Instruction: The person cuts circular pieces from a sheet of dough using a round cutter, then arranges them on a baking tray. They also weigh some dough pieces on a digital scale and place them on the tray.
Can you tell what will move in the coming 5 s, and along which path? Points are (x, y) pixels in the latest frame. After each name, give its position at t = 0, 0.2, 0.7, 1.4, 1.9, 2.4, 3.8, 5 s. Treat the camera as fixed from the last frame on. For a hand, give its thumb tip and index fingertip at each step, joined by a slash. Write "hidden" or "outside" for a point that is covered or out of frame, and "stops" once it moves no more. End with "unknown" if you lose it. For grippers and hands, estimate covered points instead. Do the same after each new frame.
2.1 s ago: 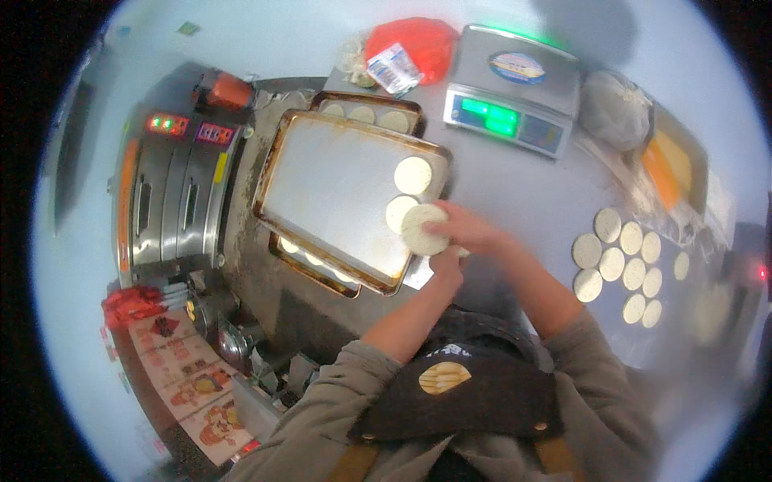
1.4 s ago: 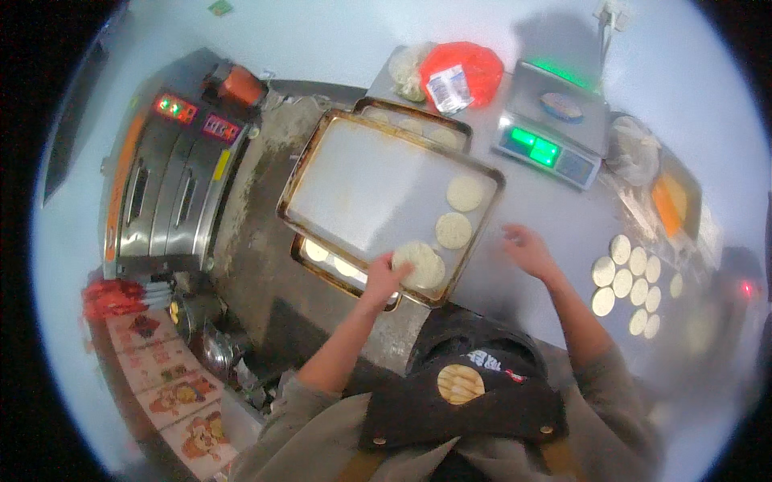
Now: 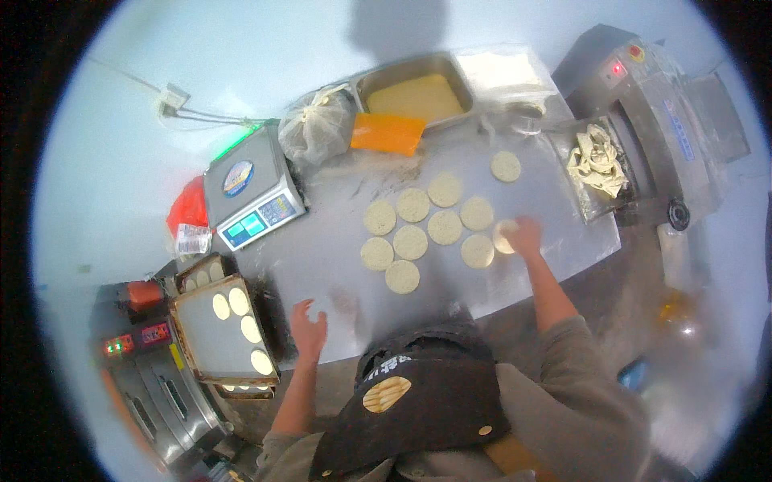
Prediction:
round dough piece: (505, 236) (506, 236) (470, 217) (277, 215) (225, 190) stops
round dough piece: (505, 166) (505, 166) (505, 166) (507, 176) (265, 175) (250, 175) stops
round dough piece: (445, 189) (445, 189) (445, 189) (445, 189) (445, 189) (445, 189) (403, 276) (388, 313)
round dough piece: (476, 213) (476, 213) (476, 213) (476, 213) (476, 213) (476, 213) (479, 213) (385, 308)
left hand: (321, 315)/(311, 302) (380, 279)/(373, 264) (455, 226)/(460, 219) (275, 218)/(277, 214) (210, 203)/(206, 203) (312, 307)/(313, 303) (386, 265)/(404, 253) (364, 300)/(385, 287)
right hand: (502, 232)/(517, 218) (503, 233)/(516, 223) (495, 197)/(493, 190) (505, 171)/(509, 161) (267, 167)/(271, 157) (363, 175)/(367, 162) (490, 212)/(505, 199) (439, 225)/(441, 206)

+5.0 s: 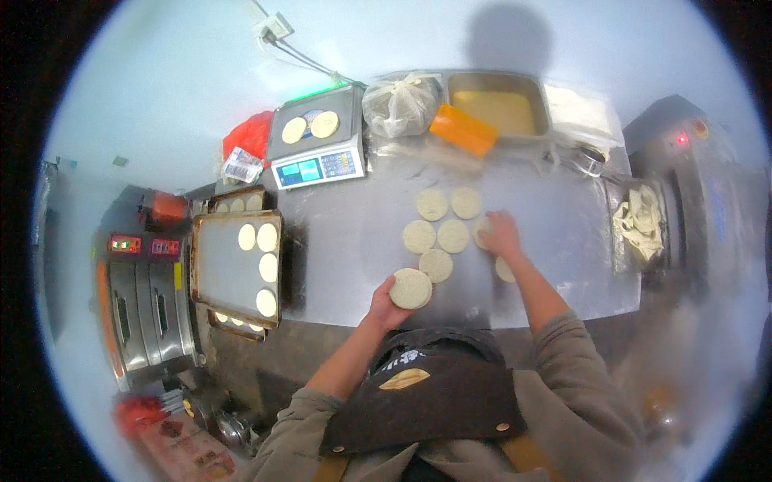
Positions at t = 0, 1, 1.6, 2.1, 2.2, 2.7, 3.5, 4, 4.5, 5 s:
round dough piece: (413, 293) (252, 298) (256, 297) (256, 291) (261, 301) (266, 300) (243, 294) stops
round dough piece: (410, 288) (243, 295) (243, 293) (243, 299) (235, 281) (235, 235) stops
round dough piece: (486, 233) (273, 262) (247, 270) stops
round dough piece: (507, 269) (507, 269) (507, 269) (507, 269) (507, 269) (512, 268) (519, 267) (511, 266) (428, 241) (411, 234)
left hand: (393, 275)/(416, 269) (234, 296)/(245, 281) (238, 292)/(246, 281) (243, 292)/(251, 282) (243, 293)/(254, 286) (256, 293)/(258, 289) (249, 289)/(241, 285) (400, 253)/(392, 237) (418, 238)/(432, 236) (395, 228)/(414, 227)
right hand: (483, 231)/(491, 214) (271, 255)/(278, 243) (243, 270)/(244, 257) (241, 295)/(244, 280) (240, 281)/(245, 267) (240, 228)/(237, 217) (526, 268)/(545, 264) (517, 265)/(529, 257) (473, 207)/(484, 196) (463, 210)/(471, 203)

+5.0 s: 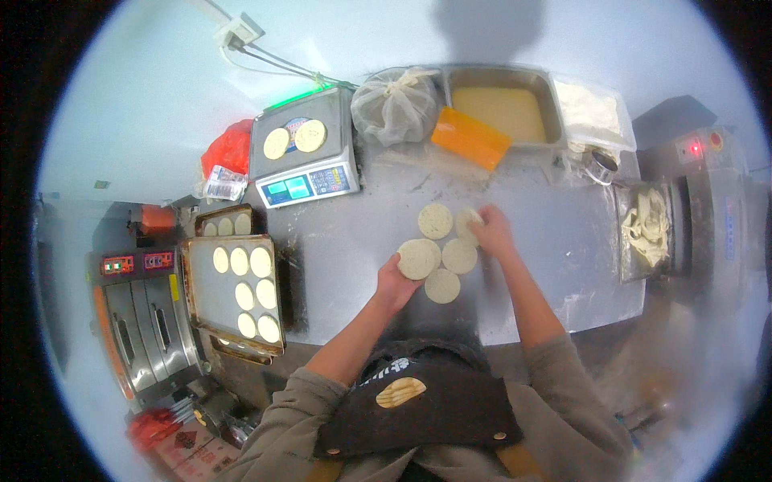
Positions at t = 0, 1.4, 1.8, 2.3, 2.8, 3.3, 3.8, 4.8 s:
round dough piece: (416, 259) (200, 301) (214, 311) (196, 293) (236, 262) (326, 250) (255, 278) (226, 291)
round dough piece: (469, 224) (212, 301) (220, 310) (198, 297) (245, 267) (331, 254) (279, 284) (210, 283)
round dough piece: (434, 221) (227, 247) (210, 253) (204, 255) stops
left hand: (397, 251)/(417, 245) (203, 305)/(210, 291) (216, 315)/(221, 300) (202, 297)/(205, 281) (232, 259)/(248, 242) (311, 242)/(334, 227) (256, 281)/(262, 269) (234, 303)/(227, 299)
right hand: (469, 225)/(477, 215) (226, 240)/(231, 230) (207, 249)/(207, 241) (199, 295)/(193, 284) (255, 235)/(250, 225) (379, 239)/(382, 232) (283, 271)/(286, 266) (217, 268)/(211, 259)

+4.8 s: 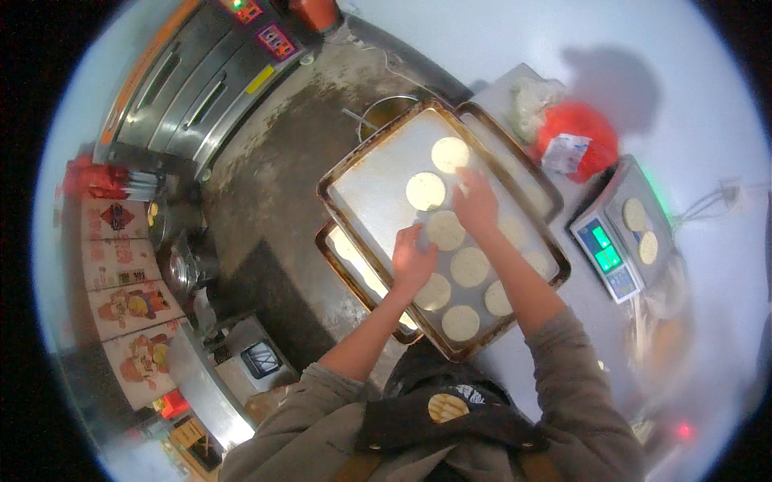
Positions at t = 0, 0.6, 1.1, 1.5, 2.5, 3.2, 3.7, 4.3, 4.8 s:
round dough piece: (599, 385) (599, 385) (598, 385) (568, 379) (407, 249) (409, 256) stops
round dough piece: (579, 393) (579, 393) (579, 393) (575, 389) (514, 329) (383, 217) stops
round dough piece: (592, 371) (592, 371) (592, 371) (592, 371) (592, 371) (595, 367) (596, 365) (584, 369) (525, 294)
left hand: (433, 245)/(420, 226) (535, 334)/(539, 326) (573, 372)/(572, 363) (569, 363)/(569, 365) (400, 240)/(400, 229) (380, 282)/(367, 264) (401, 295)/(401, 278) (532, 335)/(538, 316) (522, 295)/(521, 280)
right hand: (457, 190)/(461, 174) (587, 378)/(599, 384) (597, 381)/(602, 378) (575, 387)/(587, 384) (521, 325)/(523, 311) (394, 210)/(398, 195) (592, 354)/(606, 361) (585, 366)/(592, 365) (644, 252)/(649, 247)

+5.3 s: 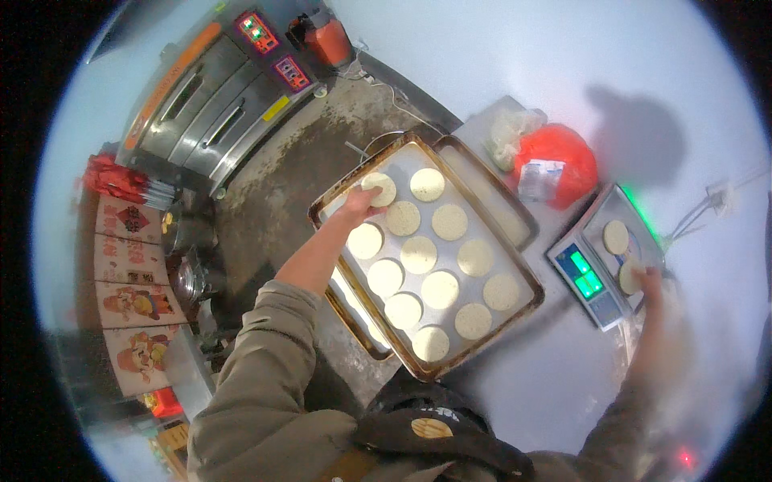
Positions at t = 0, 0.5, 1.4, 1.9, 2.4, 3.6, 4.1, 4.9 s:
round dough piece: (615, 236) (615, 236) (615, 236) (615, 236) (616, 236) (349, 214) (339, 213) (339, 213)
round dough piece: (631, 276) (554, 195) (403, 162) stops
left hand: (381, 188)/(379, 184) (380, 196)/(379, 194) (377, 200)/(371, 193) (375, 199)/(369, 192) (363, 206)/(359, 197) (325, 375)/(324, 376) (332, 390)/(331, 390) outside/(564, 472)
right hand: (634, 271)/(642, 267) (568, 192)/(569, 183) (426, 175)/(428, 158) (433, 181)/(431, 169) (617, 226)/(629, 227) (356, 208)/(360, 203) (372, 208)/(374, 197) (554, 446)/(557, 438)

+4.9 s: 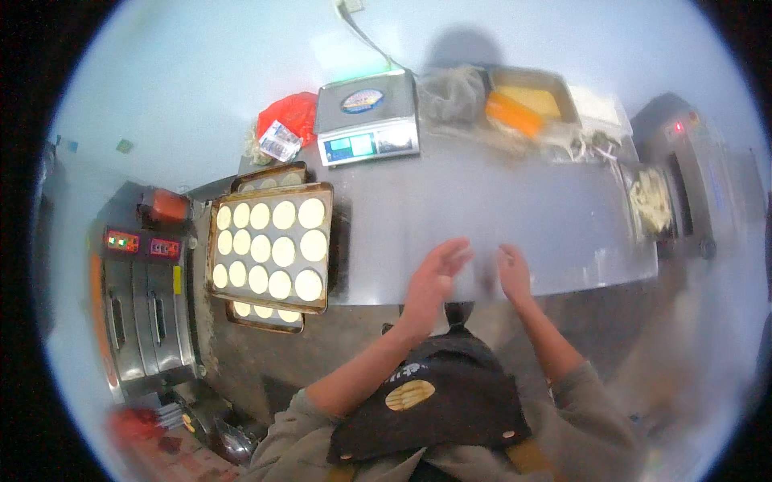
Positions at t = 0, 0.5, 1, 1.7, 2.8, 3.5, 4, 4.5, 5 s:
metal baking tray: (268, 248) (268, 248) (268, 248) (261, 272) (259, 261) (258, 253) (231, 251) hidden hidden
left hand: (450, 277)/(461, 244) (336, 355)/(327, 340) (226, 321)/(221, 316) (219, 305)/(225, 311) (227, 295)/(231, 297) (241, 305)/(248, 298) (203, 295)/(207, 297) (171, 316)/(179, 311) (190, 417)/(184, 405)
right hand: (498, 253)/(499, 247) (375, 323)/(360, 319) (365, 274)/(371, 275) (353, 289)/(361, 298) (305, 313)/(309, 309) (322, 300)/(342, 305) (215, 282)/(216, 272) (157, 293)/(156, 289) (174, 411)/(178, 413)

